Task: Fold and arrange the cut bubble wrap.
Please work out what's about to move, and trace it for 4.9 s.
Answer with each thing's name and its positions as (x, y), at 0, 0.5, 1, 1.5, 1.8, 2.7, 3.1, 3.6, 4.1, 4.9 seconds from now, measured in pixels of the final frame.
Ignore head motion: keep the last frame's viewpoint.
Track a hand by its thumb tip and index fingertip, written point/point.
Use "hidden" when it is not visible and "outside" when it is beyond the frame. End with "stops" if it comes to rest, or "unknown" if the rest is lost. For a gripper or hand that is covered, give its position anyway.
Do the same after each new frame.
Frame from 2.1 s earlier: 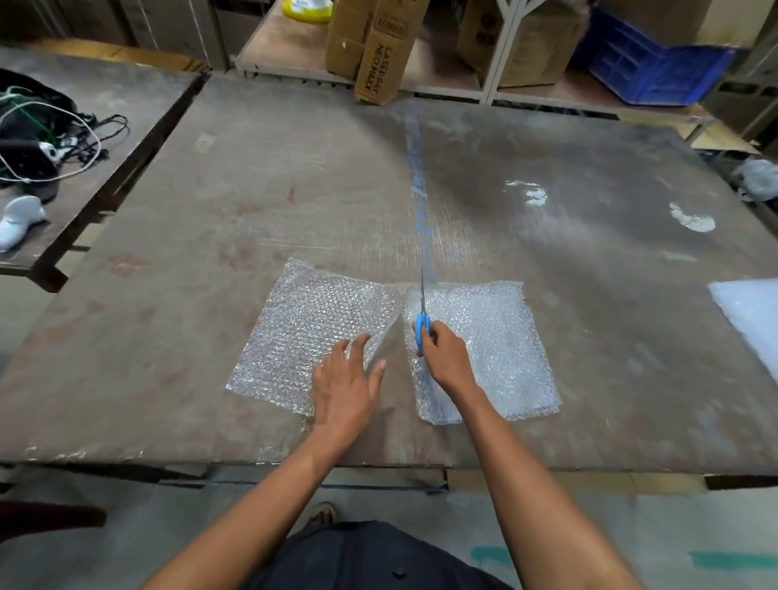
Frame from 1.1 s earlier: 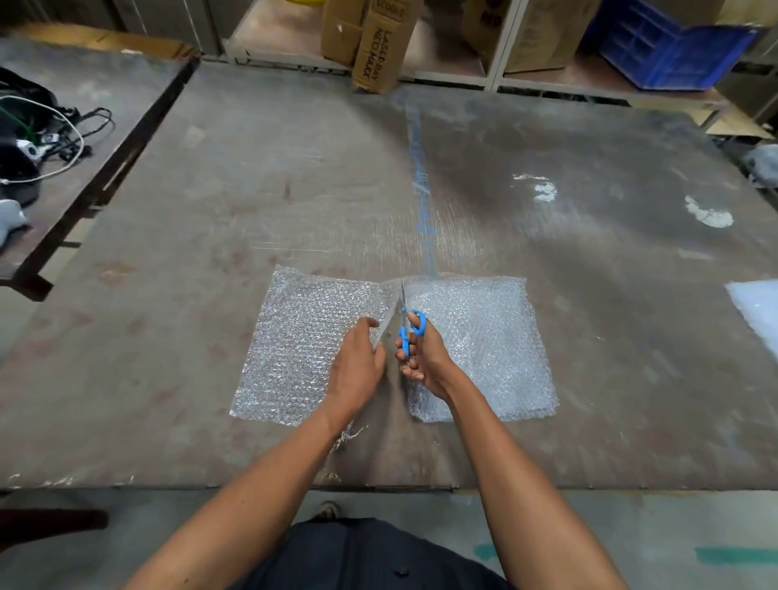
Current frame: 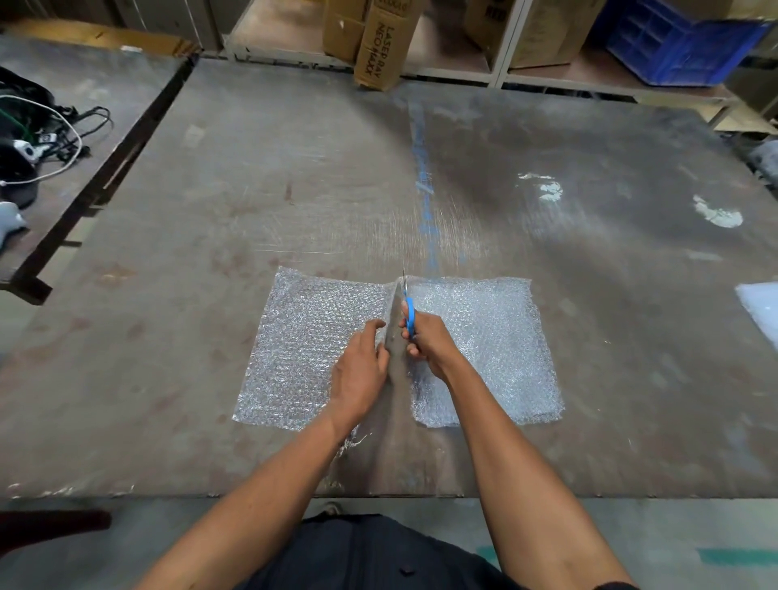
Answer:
blue-handled scissors: (408, 307) (435, 323) (473, 347) (476, 329) (489, 300) (499, 287) stops
bundle of cut bubble wrap: (486, 349) (486, 349) (486, 349) (576, 407) (601, 408) outside (734, 405) outside (700, 446) (550, 445)
thin square bubble wrap piece: (310, 348) (317, 349) (343, 351) (362, 355) (360, 354) (446, 378) (462, 393) (477, 395) (477, 395) hidden
left hand: (384, 342)/(381, 322) (390, 349)/(408, 321) (448, 369)/(425, 342) (479, 381)/(435, 367) (480, 381)/(440, 357) (557, 375)/(533, 321) (589, 377)/(554, 343) (615, 345)/(611, 350) (481, 381)/(471, 367) (442, 390)/(393, 387)
right hand: (404, 303)/(400, 328) (435, 339)/(441, 340) (466, 362)/(465, 363) (487, 342)/(496, 363) (512, 319)/(511, 317) (542, 287)/(535, 283) (615, 330)/(608, 324) (636, 349)/(646, 349) (565, 384)/(562, 374) (494, 410)/(529, 401)

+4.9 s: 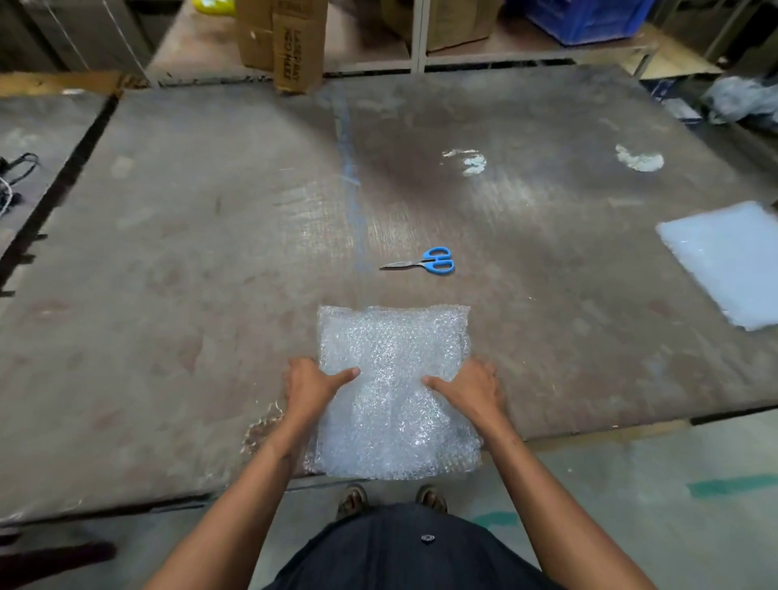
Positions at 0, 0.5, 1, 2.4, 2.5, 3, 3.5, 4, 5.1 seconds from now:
bundle of cut bubble wrap: (394, 392) (425, 374) (606, 375) (763, 260) (772, 261) hidden hidden hidden hidden
thick bubble wrap stack: (728, 262) (728, 262) (728, 262) hidden hidden outside outside (731, 252) (720, 259)
left hand: (363, 366)/(326, 373) (409, 344)/(416, 332) (578, 325)/(566, 297) (728, 257)/(694, 268) (749, 252)/(717, 270) (762, 267)/(729, 259) (680, 257)/(629, 273) (611, 281)/(570, 248) (575, 255)/(563, 239)
right hand: (418, 378)/(459, 365) (454, 372)/(466, 373) (659, 386)/(653, 364) outside outside outside (727, 272)/(735, 256) (676, 283)/(685, 253) (646, 263)/(642, 224)

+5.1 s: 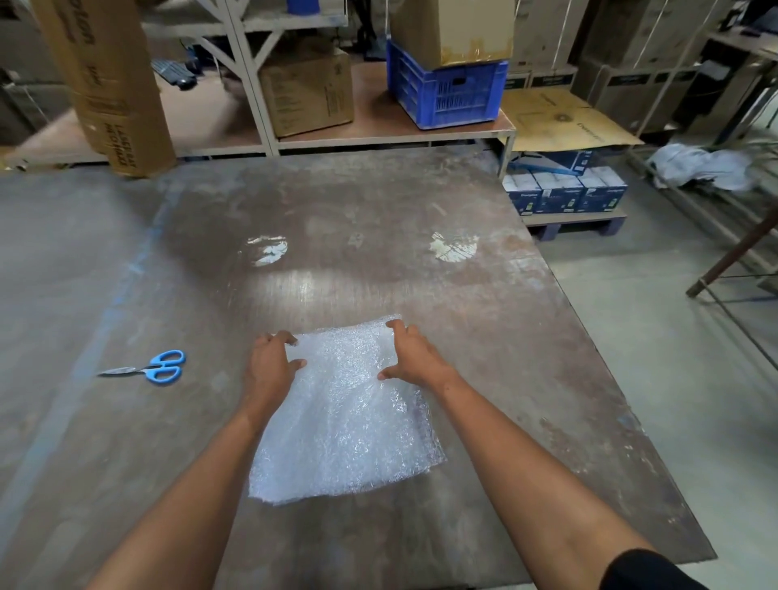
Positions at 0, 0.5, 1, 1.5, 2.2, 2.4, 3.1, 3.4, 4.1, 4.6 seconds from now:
single bubble wrap sheet: (348, 401) (347, 402) (348, 404) (350, 448) (345, 445) (344, 446) (343, 451) (337, 447) (338, 433) (415, 416)
left hand: (303, 367)/(292, 347) (302, 346)/(302, 342) (298, 363)/(302, 354) (291, 481)/(284, 480) (291, 407)/(263, 410) (289, 408)/(263, 406) (287, 421)/(279, 421) (288, 421)/(269, 427) (277, 388)/(278, 413) (353, 373)/(345, 370)
right hand: (379, 379)/(393, 330) (389, 358)/(390, 329) (391, 352)/(387, 336) (425, 454)/(398, 452) (389, 398)/(398, 388) (397, 406)/(403, 393) (398, 403)/(399, 407) (379, 411)/(389, 408) (394, 414)/(386, 407) (465, 389)/(466, 402)

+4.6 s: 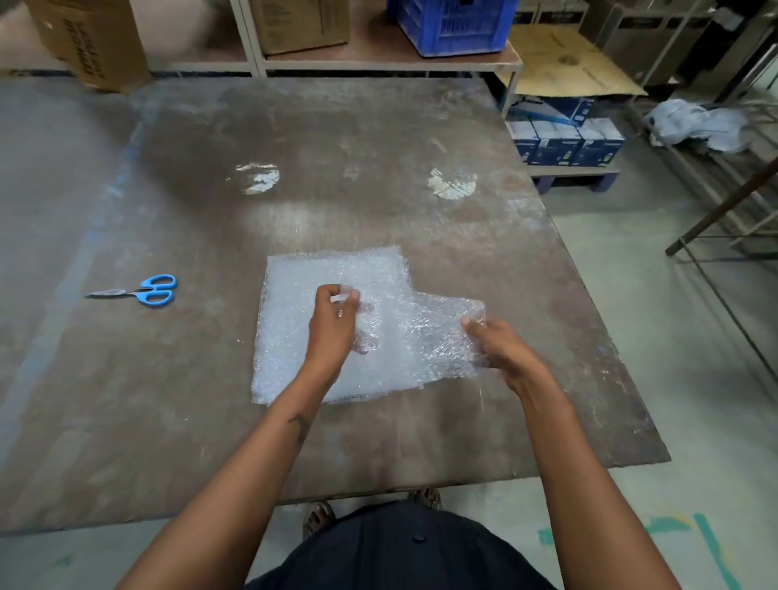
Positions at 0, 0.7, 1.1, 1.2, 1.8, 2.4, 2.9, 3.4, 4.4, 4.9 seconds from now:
single bubble wrap sheet: (416, 333) (494, 335) (501, 331) stops
single bubble wrap sheet: hidden hidden hidden hidden hidden (341, 322) (337, 321) (335, 321) (327, 329) (329, 341)
left hand: (356, 292)/(347, 291) (467, 338)/(454, 304) (455, 340)/(451, 306) (452, 336)/(449, 294) (462, 311)/(450, 285) (289, 281)/(267, 271) (292, 274)/(276, 257) (269, 269)/(265, 265) (354, 281)/(363, 277) (343, 257)/(334, 263)
right hand: (462, 314)/(462, 326) (483, 329)/(494, 303) (515, 321)/(523, 294) (510, 315)/(521, 287) (486, 319)/(500, 292) (375, 279)/(397, 267) (367, 256)/(370, 257) (369, 276)/(372, 266) (373, 281)/(380, 280) (377, 304)/(384, 308)

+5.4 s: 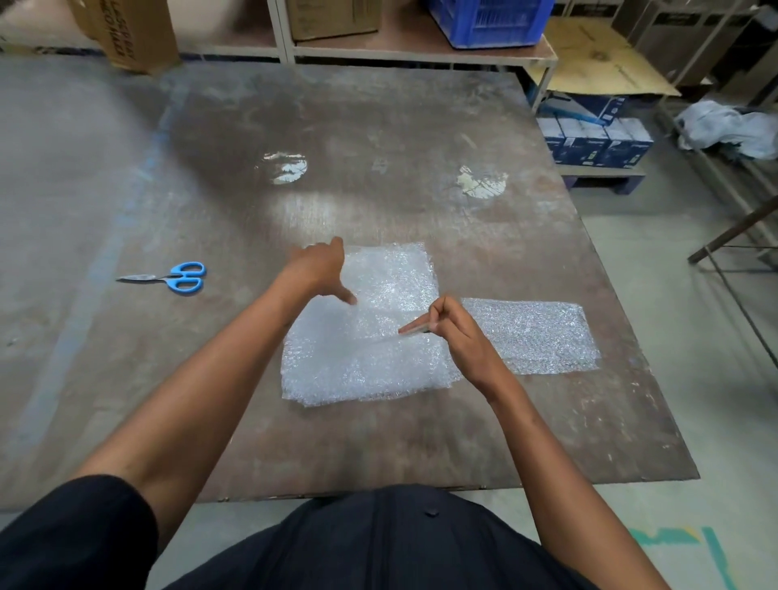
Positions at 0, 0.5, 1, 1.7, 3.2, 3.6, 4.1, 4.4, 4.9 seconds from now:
single bubble wrap sheet: (365, 353) (367, 362) (366, 359) (368, 358) (374, 369) (383, 349) (402, 353) (440, 354) (531, 336)
left hand: (359, 301)/(334, 248) (376, 314)/(362, 301) (315, 337)/(282, 344) (301, 330)/(294, 340) (325, 362)/(306, 348) (327, 334)/(319, 342) (347, 315)/(333, 337) (386, 316)/(373, 330) (479, 311)/(478, 295)
right hand: (435, 324)/(435, 327) (433, 350)/(427, 358) (423, 340)/(434, 320) (423, 335)/(424, 308) (425, 349)/(434, 348) (450, 318)/(447, 317) (470, 320)/(469, 324) (498, 324)/(501, 328) (583, 305)/(588, 307)

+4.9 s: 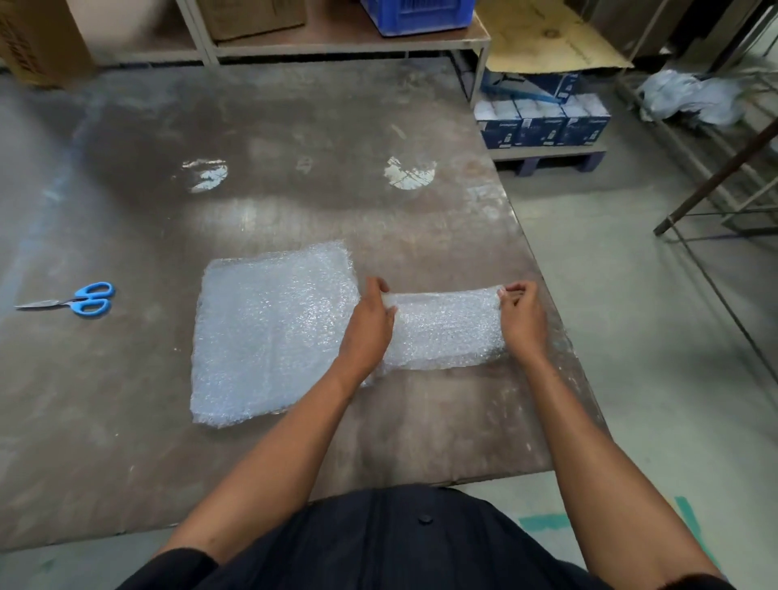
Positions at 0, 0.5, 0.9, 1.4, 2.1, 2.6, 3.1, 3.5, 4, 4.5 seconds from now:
single bubble wrap sheet: hidden hidden hidden hidden (271, 326) (266, 367) (266, 377) (259, 370) (271, 378) (260, 379)
left hand: (391, 308)/(387, 291) (435, 330)/(426, 301) (418, 317)/(391, 282) (252, 302)/(249, 279) (226, 282)/(220, 274) (206, 365)/(208, 359) (183, 415)/(207, 385) (250, 360)/(242, 325) (235, 357)/(217, 351) (220, 368)/(200, 375)
right hand: (503, 292)/(509, 292) (443, 322)/(445, 298) (447, 315)/(466, 292) (306, 308)/(310, 278) (284, 285)/(291, 276) (317, 347)/(303, 344) (327, 388)/(314, 365) (264, 362)/(274, 323) (300, 340)/(309, 327) (300, 342)/(299, 328)

